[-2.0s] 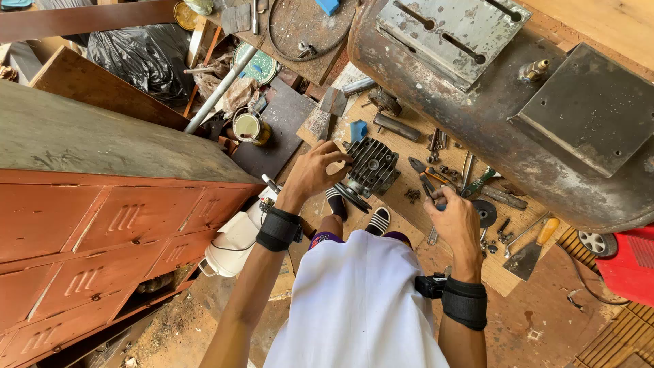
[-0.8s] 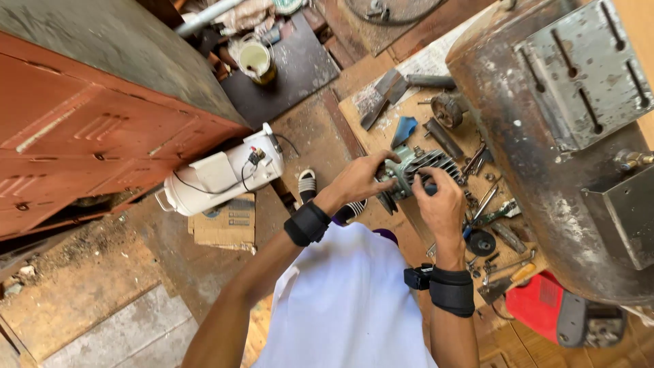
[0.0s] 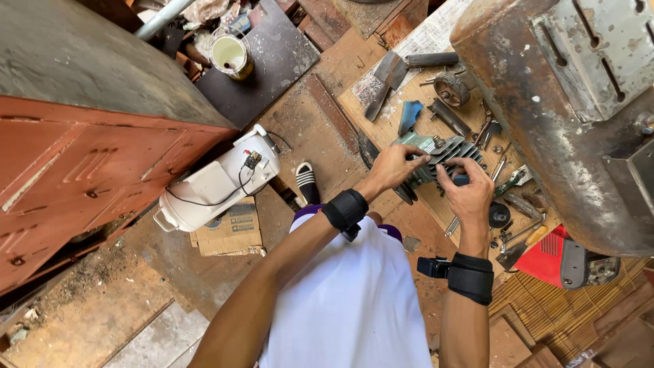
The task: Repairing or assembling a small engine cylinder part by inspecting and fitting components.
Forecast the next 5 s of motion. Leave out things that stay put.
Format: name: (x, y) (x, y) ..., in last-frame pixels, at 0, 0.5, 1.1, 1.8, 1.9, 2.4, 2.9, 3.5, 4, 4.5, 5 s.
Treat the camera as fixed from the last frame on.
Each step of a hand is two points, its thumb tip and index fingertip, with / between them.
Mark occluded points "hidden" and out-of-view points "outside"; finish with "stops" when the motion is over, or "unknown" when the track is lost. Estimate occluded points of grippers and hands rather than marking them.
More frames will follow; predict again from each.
finned compressor cylinder assembly: (437, 158) (442, 160) (448, 161) (450, 161) (451, 160) (451, 159) (454, 157) (461, 152) (464, 151) (469, 149) (471, 148)
small dark sandpaper piece: (460, 179) (458, 180) (461, 181) (463, 181) (465, 184) (462, 181) (465, 179) (469, 178) (469, 180) (498, 178) (489, 180)
right hand: (439, 169)/(449, 163) (437, 173)/(448, 156) (443, 172)/(452, 156) (442, 168)/(452, 165) (445, 173)/(451, 160) (443, 171)/(450, 163) (445, 168)/(454, 163) (450, 167)/(461, 165) (454, 169)/(464, 164) (480, 167)/(493, 162) (472, 172)/(484, 163)

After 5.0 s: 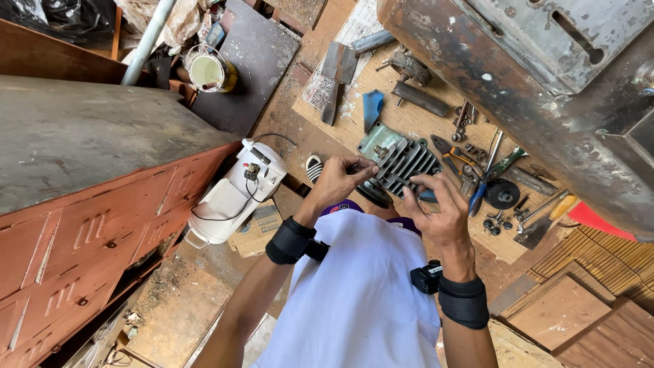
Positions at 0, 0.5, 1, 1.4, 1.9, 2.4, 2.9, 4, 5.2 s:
finned compressor cylinder assembly: (401, 163) (399, 164) (399, 162) (397, 161) (393, 165) (389, 172) (384, 181) (384, 175) (386, 172)
small dark sandpaper piece: (426, 194) (408, 195) (407, 195) (403, 194) (395, 193) (394, 197) (396, 199) (393, 195) (389, 193)
left hand: (375, 170)/(374, 167) (374, 171)/(373, 166) (373, 172)/(375, 156) (371, 172)/(374, 156) (370, 173)/(374, 155) (358, 154)/(375, 153) (342, 143)/(374, 150) (374, 171)/(377, 158) (373, 166)/(378, 159)
right hand: (407, 188)/(416, 177) (391, 189)/(395, 177) (390, 192)/(392, 179) (387, 188)/(391, 178) (384, 189)/(388, 178) (379, 190)/(387, 182) (382, 191)/(388, 176) (376, 192)/(382, 171) (376, 190)/(383, 182)

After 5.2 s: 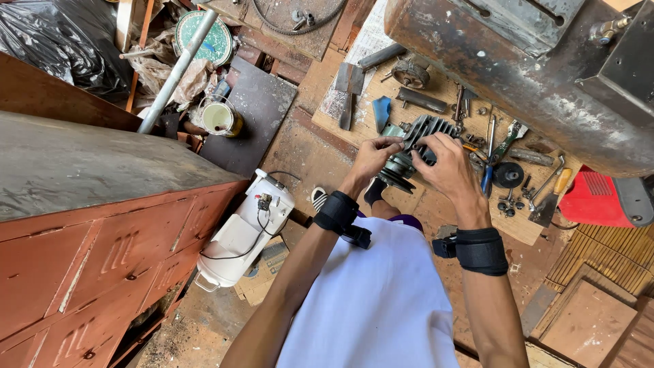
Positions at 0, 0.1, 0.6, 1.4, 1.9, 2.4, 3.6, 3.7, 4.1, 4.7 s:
finned compressor cylinder assembly: (419, 141) (420, 141) (421, 140) (422, 140) (422, 128) stops
small dark sandpaper piece: (427, 155) (428, 155) (429, 154) (425, 153) hidden hidden (543, 142) (545, 145) (561, 152) (557, 155)
dark metal bolt: hidden hidden hidden hidden hidden hidden (541, 134) (542, 137) (532, 145) (535, 162)
left hand: (400, 146)/(403, 142) (400, 146)/(404, 142) (401, 146)/(403, 142) (402, 144)/(403, 141) (375, 137)/(382, 123) (442, 169)/(432, 115) (524, 157)/(513, 139) (521, 156)/(513, 139) (523, 162)/(516, 145) (540, 172)/(531, 157)
right hand: (414, 154)/(419, 146) (415, 154)/(418, 145) (417, 154)/(420, 146) (418, 152)/(427, 145) (435, 157)/(437, 142) (465, 161)/(460, 148) (538, 151)/(550, 144) (542, 156)/(555, 147) (563, 155)/(573, 139) (548, 169)/(559, 158)

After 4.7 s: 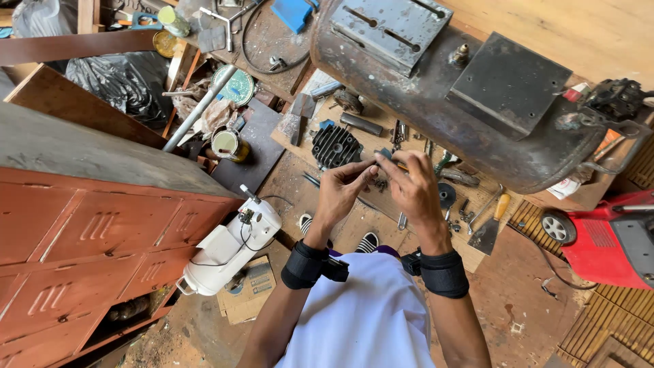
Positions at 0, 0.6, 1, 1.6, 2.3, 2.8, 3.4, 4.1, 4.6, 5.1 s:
small dark sandpaper piece: (384, 155) (383, 155) (376, 160) (370, 157) (370, 160) (365, 148) (370, 149) (374, 147) stops
dark metal bolt: (374, 164) (410, 175) (406, 177) (414, 171) hidden hidden (405, 165) (400, 168) hidden hidden
left hand: (373, 170)/(376, 161) (384, 169)/(382, 152) (369, 165)/(376, 160) (360, 158)/(368, 152) (363, 158)/(370, 155) (355, 146)/(362, 144) (362, 157)/(371, 142) (365, 151)/(372, 146) (372, 154)/(375, 148) (372, 157)/(374, 146)
right hand: (388, 171)/(377, 156) (391, 163)/(397, 155) (385, 164)/(386, 156) (388, 158)/(390, 149) (379, 161)/(376, 155) (387, 161)/(385, 162) (381, 152)/(387, 146) (375, 157)/(379, 147) (387, 147)/(392, 149) (384, 156)/(390, 157)

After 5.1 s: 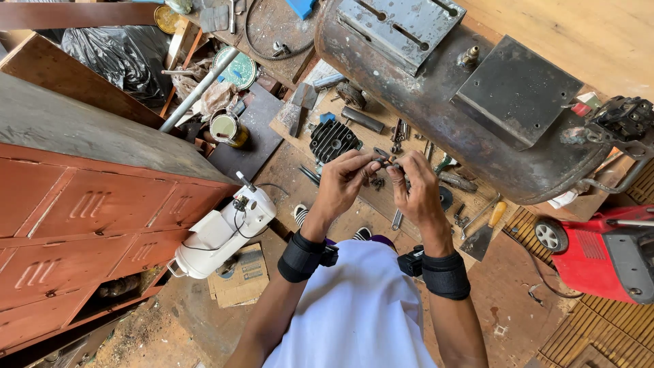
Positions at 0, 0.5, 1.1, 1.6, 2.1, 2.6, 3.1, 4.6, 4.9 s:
small dark sandpaper piece: (383, 156) (382, 156) (379, 154) (380, 154) (374, 153) (363, 155) hidden hidden hidden
dark metal bolt: (387, 164) (384, 163) (384, 158) (385, 158) (375, 157) (350, 147) (319, 121) hidden hidden
left hand: (377, 167)/(380, 155) (379, 170)/(382, 159) (378, 169)/(382, 154) (376, 170)/(381, 155) (367, 163)/(369, 152) (339, 146)/(342, 137) (309, 124)/(313, 117) (305, 146)/(302, 113) (311, 159)/(313, 113)
right hand: (389, 166)/(395, 167) (392, 163)/(396, 171) (387, 159)/(388, 158) (387, 160)/(387, 160) (378, 162)/(379, 161) (350, 152)/(355, 146) (317, 125)/(325, 129) (319, 158)/(328, 151) (321, 159)/(325, 150)

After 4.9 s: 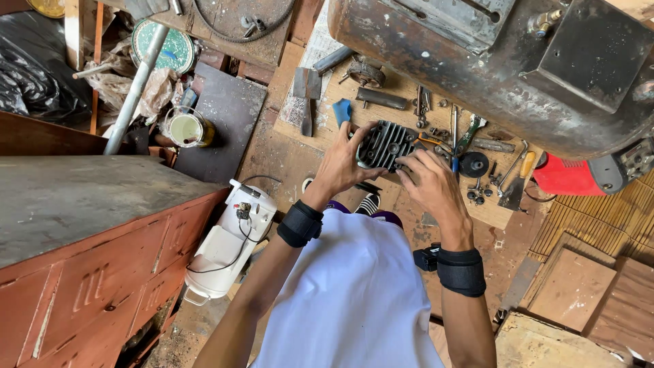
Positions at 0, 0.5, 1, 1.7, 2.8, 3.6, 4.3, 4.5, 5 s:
finned compressor cylinder assembly: (385, 147) (388, 149) (387, 149) (387, 150) (389, 150) (391, 142) (398, 140) stops
left hand: (384, 173)/(373, 120) (385, 175)/(375, 123) (385, 173)/(375, 122) (386, 177)/(376, 125) (384, 177)/(378, 125) (393, 167)/(390, 154) (403, 166)/(403, 152) (405, 166)/(404, 151) (416, 168)/(411, 151)
right hand: (400, 172)/(401, 160) (397, 171)/(406, 166) (400, 173)/(402, 162) (401, 176)/(400, 166) (397, 171)/(408, 161) (399, 167)/(409, 165) (416, 135)/(417, 125) (418, 135)/(418, 125) (411, 135)/(416, 118)

